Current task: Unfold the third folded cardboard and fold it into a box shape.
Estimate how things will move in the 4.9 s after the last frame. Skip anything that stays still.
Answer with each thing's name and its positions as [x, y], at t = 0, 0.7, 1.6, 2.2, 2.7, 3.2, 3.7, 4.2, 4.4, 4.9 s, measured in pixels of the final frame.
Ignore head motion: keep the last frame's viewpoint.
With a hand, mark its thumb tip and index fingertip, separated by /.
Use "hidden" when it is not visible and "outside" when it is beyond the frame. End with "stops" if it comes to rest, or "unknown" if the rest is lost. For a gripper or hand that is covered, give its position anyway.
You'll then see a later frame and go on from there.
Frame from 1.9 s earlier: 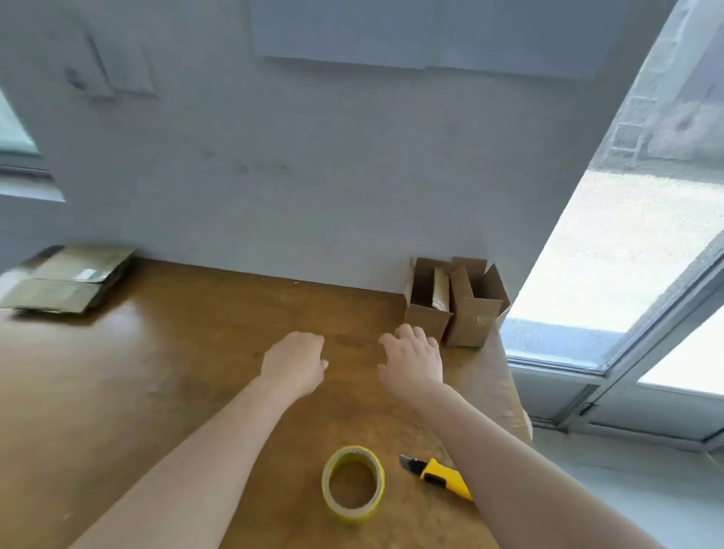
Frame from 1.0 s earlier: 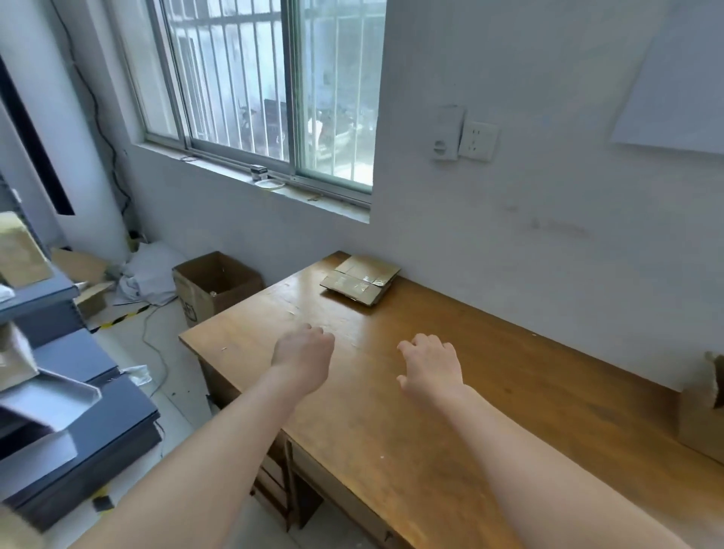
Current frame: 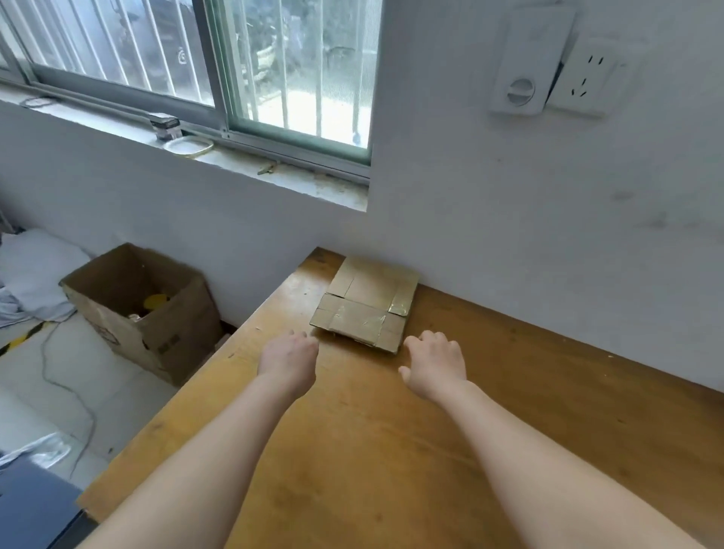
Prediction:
brown cardboard box (folds flat): [366, 302] [367, 300] [526, 413] outside outside outside outside outside outside outside
left hand: [303, 352]/[310, 351] [329, 308]/[320, 310] [462, 434]/[458, 410] outside outside outside outside outside outside outside
right hand: [399, 362]/[407, 342] [387, 328]/[416, 322] [585, 485]/[609, 481] outside outside outside outside outside outside outside

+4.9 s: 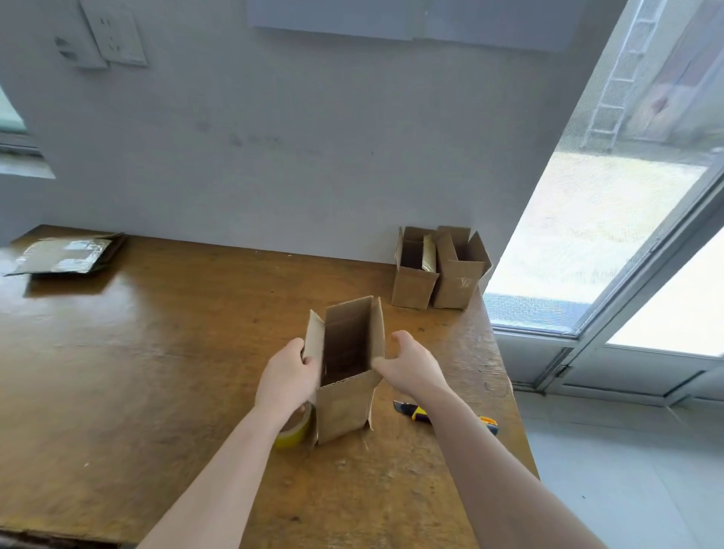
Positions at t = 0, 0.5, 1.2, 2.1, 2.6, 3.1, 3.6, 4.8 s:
brown cardboard box (folds flat): [345, 369] [356, 380] [356, 385] [354, 390] [353, 398] [353, 397] [360, 414] [358, 414]
left hand: [308, 353]/[311, 356] [321, 347]/[330, 340] [309, 350]/[298, 338] [326, 366]/[314, 333] [330, 383]/[327, 365] [338, 399]/[316, 348] [352, 416]/[331, 363] [345, 404]/[336, 374]
right hand: [376, 363]/[393, 330] [382, 351]/[414, 293] [406, 356]/[399, 347] [365, 381]/[378, 351] [366, 380]/[372, 359] [364, 399]/[365, 364] [369, 419]/[382, 362] [381, 391]/[385, 370]

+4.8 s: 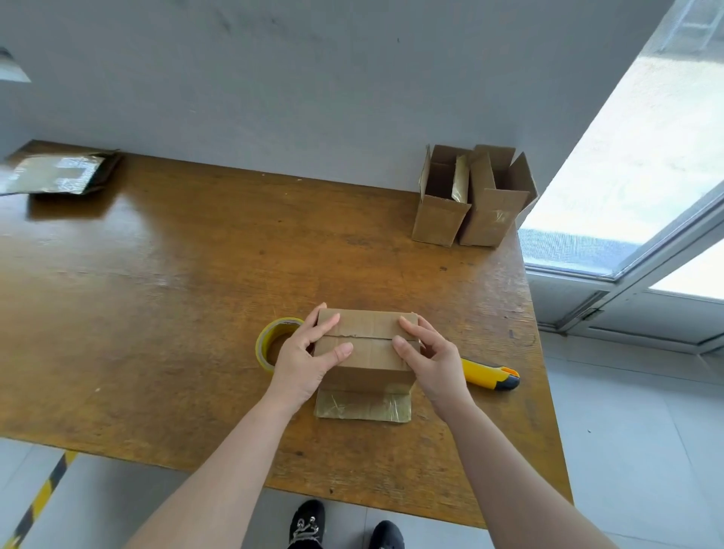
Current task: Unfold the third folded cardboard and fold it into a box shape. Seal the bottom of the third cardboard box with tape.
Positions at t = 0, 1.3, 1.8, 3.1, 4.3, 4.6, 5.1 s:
brown cardboard box (folds flat): [365, 360] [359, 362] [359, 374] [361, 381] stops
yellow tape roll: [281, 344] [291, 311] [350, 301] [359, 319] [360, 311] [363, 306] [364, 304]
left hand: [351, 350]/[343, 316] [283, 329]/[283, 320] [332, 314]/[338, 314] [333, 316]/[346, 331] [342, 310]/[353, 326] [346, 307]/[354, 327] [344, 314]/[354, 331]
right hand: [392, 338]/[398, 316] [361, 344]/[351, 324] [361, 355]/[353, 344] [381, 302]/[359, 298] [372, 326]/[347, 301] [364, 315]/[355, 295] [362, 305]/[355, 289]

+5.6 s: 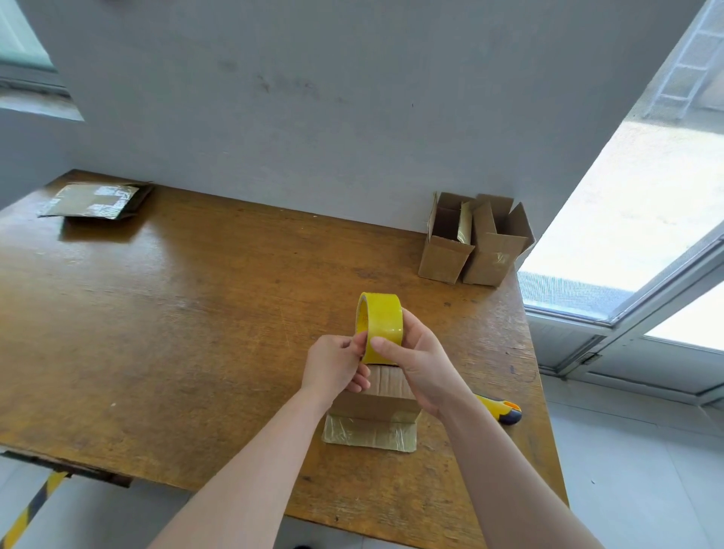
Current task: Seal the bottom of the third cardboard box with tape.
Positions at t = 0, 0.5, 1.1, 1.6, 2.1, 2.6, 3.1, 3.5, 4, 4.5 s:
yellow tape roll: [379, 328] [381, 335] [377, 335] [378, 336] [376, 338] [374, 338] stops
left hand: [358, 335]/[372, 350] [359, 326]/[366, 309] [357, 324]/[357, 325] [357, 327]/[358, 317] [354, 333]/[359, 315] [351, 333]/[349, 300] [346, 336]/[340, 304] [350, 333]/[348, 331] [344, 328]/[344, 343] [343, 326]/[344, 336]
right hand: [370, 339]/[369, 317] [368, 334]/[367, 324] [361, 335]/[362, 329] [362, 336]/[363, 330] [359, 340]/[361, 335] [355, 342]/[362, 341] [353, 346]/[360, 344] stops

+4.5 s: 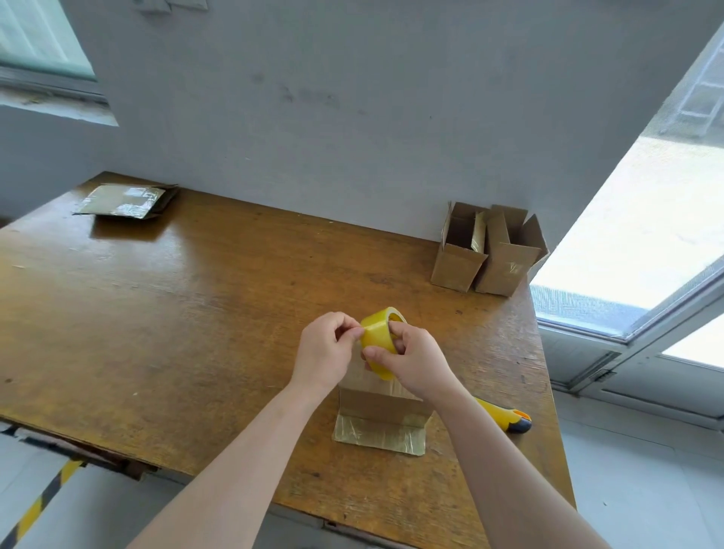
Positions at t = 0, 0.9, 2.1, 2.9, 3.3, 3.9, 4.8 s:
yellow tape roll: [384, 341] [384, 340] [379, 329] [379, 326] [382, 325] [403, 372] [372, 357]
left hand: [358, 326]/[358, 336] [362, 331]/[365, 333] [340, 313]/[345, 320] [338, 320]/[343, 326] [352, 358]/[356, 323] [354, 382]/[349, 348] [331, 353]/[329, 370]
right hand: [364, 349]/[376, 347] [364, 350]/[375, 344] [358, 352]/[369, 349] [358, 344]/[365, 310] [375, 315]/[370, 315] [372, 339]/[368, 352] [338, 330]/[371, 342]

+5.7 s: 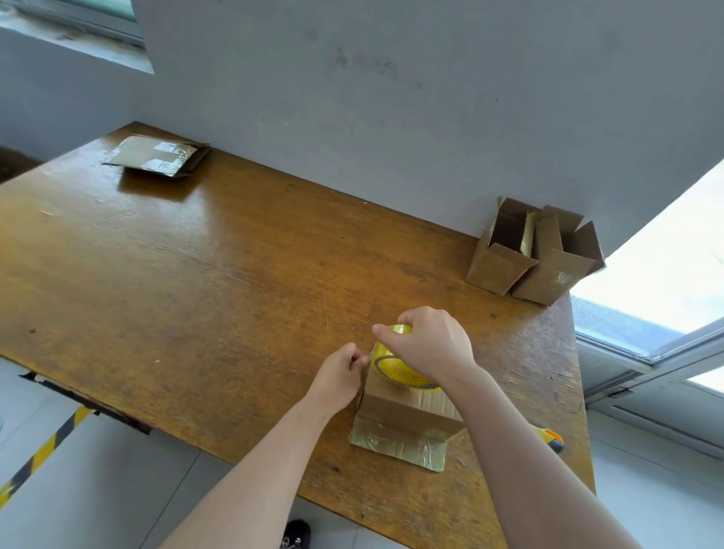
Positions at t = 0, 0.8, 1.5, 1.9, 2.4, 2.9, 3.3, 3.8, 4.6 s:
brown cardboard box (folds flat): [407, 410] [405, 412] [413, 410] [414, 403] [420, 405] [422, 400] [429, 403] [417, 393] [373, 335]
yellow tape roll: [407, 359] [404, 357] [424, 363] [465, 377] [482, 381] [522, 414] [513, 420] [483, 432] [414, 421]
left hand: [362, 357]/[359, 371] [367, 342]/[387, 339] [375, 342]/[391, 340] [373, 340]/[386, 331] [383, 334]/[391, 346] [383, 333]/[383, 343] [420, 348]/[390, 344] [438, 369]/[412, 323] [391, 328]/[373, 289]
right hand: [376, 317]/[395, 313] [380, 313]/[407, 344] [416, 329]/[439, 359] [445, 338]/[474, 367] [465, 343]/[495, 374] [487, 378]/[529, 403] [471, 386]/[522, 407] [443, 382]/[481, 409] [396, 371]/[411, 404]

